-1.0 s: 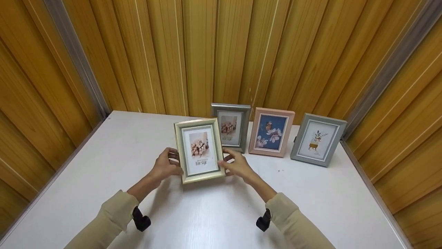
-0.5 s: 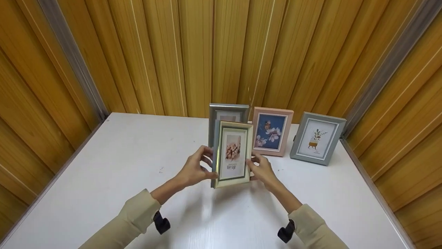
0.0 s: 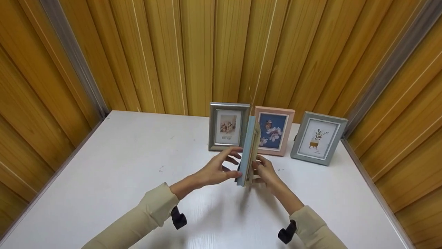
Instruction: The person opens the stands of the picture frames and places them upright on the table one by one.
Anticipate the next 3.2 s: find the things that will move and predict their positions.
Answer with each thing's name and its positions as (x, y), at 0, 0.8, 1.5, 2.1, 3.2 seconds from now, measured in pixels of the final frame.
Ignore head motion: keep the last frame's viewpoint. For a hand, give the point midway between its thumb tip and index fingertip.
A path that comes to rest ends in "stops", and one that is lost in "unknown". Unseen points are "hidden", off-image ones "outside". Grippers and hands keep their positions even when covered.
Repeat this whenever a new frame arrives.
pale gold picture frame: (249, 151) (254, 154) (251, 155) (242, 150) (190, 146)
left hand: (247, 164) (243, 168) (234, 164) (225, 159) (177, 155)
right hand: (256, 162) (250, 166) (257, 168) (262, 160) (216, 157)

